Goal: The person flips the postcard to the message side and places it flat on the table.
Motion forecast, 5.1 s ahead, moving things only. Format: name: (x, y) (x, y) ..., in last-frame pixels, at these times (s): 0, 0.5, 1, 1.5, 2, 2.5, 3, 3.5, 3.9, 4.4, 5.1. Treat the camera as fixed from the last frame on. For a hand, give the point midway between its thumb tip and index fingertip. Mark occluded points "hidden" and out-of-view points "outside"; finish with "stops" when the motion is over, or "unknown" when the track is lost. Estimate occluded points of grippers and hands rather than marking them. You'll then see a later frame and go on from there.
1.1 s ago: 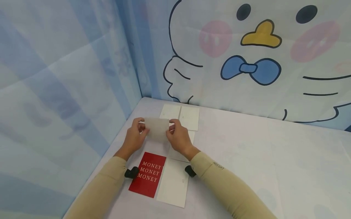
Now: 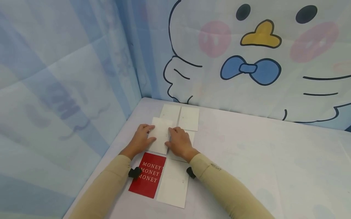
red MONEY postcard with white back: (148, 174) (148, 174) (148, 174) (148, 174) (148, 174) (148, 174) (148, 174) (147, 173) (146, 170) (146, 165) (143, 165)
left hand: (156, 131) (157, 134) (158, 135) (158, 135) (158, 135) (156, 136) (147, 173) (144, 182) (142, 177) (134, 162) (134, 157)
right hand: (169, 135) (169, 138) (170, 139) (169, 139) (168, 139) (167, 142) (158, 172) (154, 186) (155, 177) (156, 168) (155, 163)

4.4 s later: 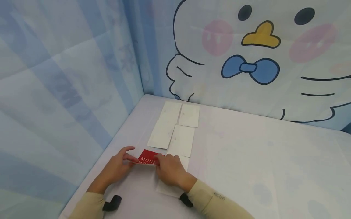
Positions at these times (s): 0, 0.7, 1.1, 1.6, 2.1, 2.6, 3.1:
left hand: (136, 155) (136, 150) (142, 155) (143, 157) stops

